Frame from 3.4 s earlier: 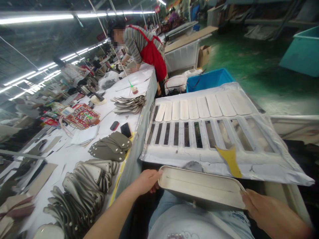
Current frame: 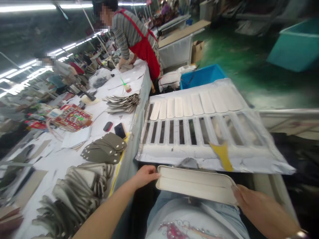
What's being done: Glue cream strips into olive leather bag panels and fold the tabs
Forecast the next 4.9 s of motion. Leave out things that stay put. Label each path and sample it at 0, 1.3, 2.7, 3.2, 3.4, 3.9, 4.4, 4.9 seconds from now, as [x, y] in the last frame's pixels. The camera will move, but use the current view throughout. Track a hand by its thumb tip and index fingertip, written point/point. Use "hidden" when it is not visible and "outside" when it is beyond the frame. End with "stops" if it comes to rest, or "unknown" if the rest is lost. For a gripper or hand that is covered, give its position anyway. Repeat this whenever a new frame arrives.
olive leather bag with cream strip: [196, 185] [182, 186] [188, 187] [188, 188] [191, 190] [190, 197] [187, 189] [189, 191]
left hand: [158, 176]/[150, 178] [223, 223]/[223, 198] [156, 177]/[158, 168] [179, 179]/[186, 169] [206, 179]/[214, 183] [207, 187]/[213, 188] [206, 188]/[213, 182] [185, 182]/[199, 179]
right hand: [237, 194]/[228, 193] [226, 186]/[232, 200] [219, 191]/[218, 182] [230, 195]/[219, 177] [225, 183]/[223, 182] [222, 185]/[226, 189] [219, 186]/[217, 186] [205, 181]/[200, 178]

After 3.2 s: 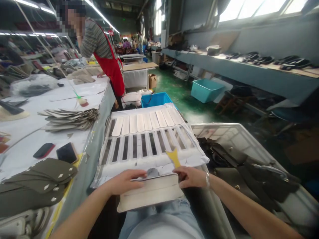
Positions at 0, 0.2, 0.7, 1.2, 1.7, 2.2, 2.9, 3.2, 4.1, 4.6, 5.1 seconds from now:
olive leather bag with cream strip: [151, 193] [153, 194] [153, 201] [151, 195] [152, 196] [150, 193] [145, 193] [147, 192] [151, 194] stops
left hand: [142, 185]/[148, 175] [163, 178]/[169, 181] [165, 186]/[169, 185] [164, 187]/[169, 181] [148, 188]/[159, 181] [128, 187]/[141, 181] [118, 190]/[129, 184] [116, 192]/[125, 185] [160, 202]/[161, 196] [170, 202]/[170, 206] [172, 202]/[170, 207]
right hand: [179, 186]/[173, 174] [175, 178]/[175, 178] [174, 180]/[177, 183] [173, 182]/[172, 183] [163, 181]/[160, 180] [151, 181]/[149, 181] [127, 184]/[129, 188] [124, 186]/[126, 190] [186, 197]/[190, 206] [175, 198]/[173, 209] [180, 201]/[180, 202]

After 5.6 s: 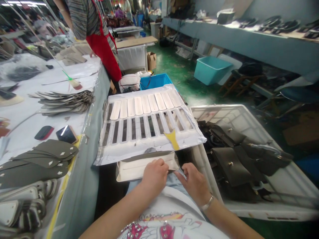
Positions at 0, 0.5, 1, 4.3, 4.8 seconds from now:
olive leather bag with cream strip: [147, 167] [147, 164] [147, 164] [138, 162] [145, 162]
left hand: [167, 170]/[166, 173] [163, 169]/[163, 170] [150, 169]/[148, 175] [115, 171]/[118, 173] [123, 170]/[123, 171]
right hand: [176, 171]/[180, 172] [170, 166]/[169, 176] [167, 168]/[165, 177] [119, 171]/[117, 184] unknown

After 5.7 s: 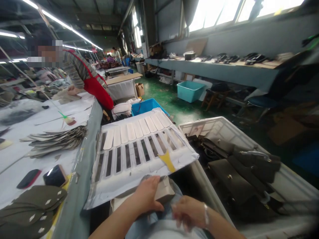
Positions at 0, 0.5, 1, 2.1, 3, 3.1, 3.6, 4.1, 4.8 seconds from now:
olive leather bag with cream strip: [143, 196] [158, 185] [145, 193] [146, 195] [149, 200] [150, 200] [148, 201] [144, 198] [141, 200]
yellow plastic scraper tool: [167, 161] [166, 158] [171, 157] [176, 181] [181, 189] [181, 189] [185, 193] [185, 195] [186, 198]
left hand: [162, 210]/[160, 177] [159, 183]/[162, 177] [169, 204]/[164, 182] [161, 165]/[165, 179] [169, 179]/[173, 181] [170, 179]/[173, 181] [172, 186]/[167, 182] [173, 205]/[166, 176] [166, 201]/[168, 172]
right hand: [172, 201]/[174, 214] [169, 164]/[170, 158] [172, 161]/[175, 162] [163, 167]/[168, 171] [166, 175]/[173, 178] [167, 176]/[173, 179] [169, 177]/[178, 182] unknown

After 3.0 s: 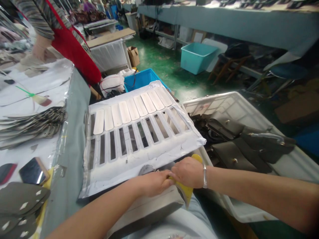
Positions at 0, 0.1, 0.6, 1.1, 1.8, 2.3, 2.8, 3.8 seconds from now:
olive leather bag with cream strip: [148, 209] [149, 210] [147, 210] [141, 206] [137, 209] [133, 208] [131, 207] [132, 203]
yellow plastic scraper tool: [186, 185] [187, 185] [192, 190] [192, 192] [193, 196] [193, 199] [193, 207] [182, 199]
left hand: [174, 182]/[179, 182] [175, 183]/[179, 182] [178, 191]/[170, 181] [179, 216]/[170, 174] [169, 205]/[173, 173] [163, 207]/[176, 180] [163, 205]/[175, 182] [173, 215]/[169, 173]
right hand: [170, 175]/[177, 176] [171, 175]/[178, 177] [174, 179]/[185, 182] unknown

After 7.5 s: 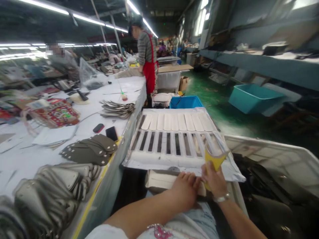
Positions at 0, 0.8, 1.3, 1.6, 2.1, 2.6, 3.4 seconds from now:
yellow plastic scraper tool: hidden [157, 164] [154, 164] [157, 166] [166, 175] [180, 168] [154, 212]
left hand: [201, 205]/[198, 177] [135, 166]/[150, 167] [141, 174]/[148, 179] [147, 175]/[148, 175] [151, 169]/[152, 163] [150, 166]/[155, 168] [139, 170]/[151, 169]

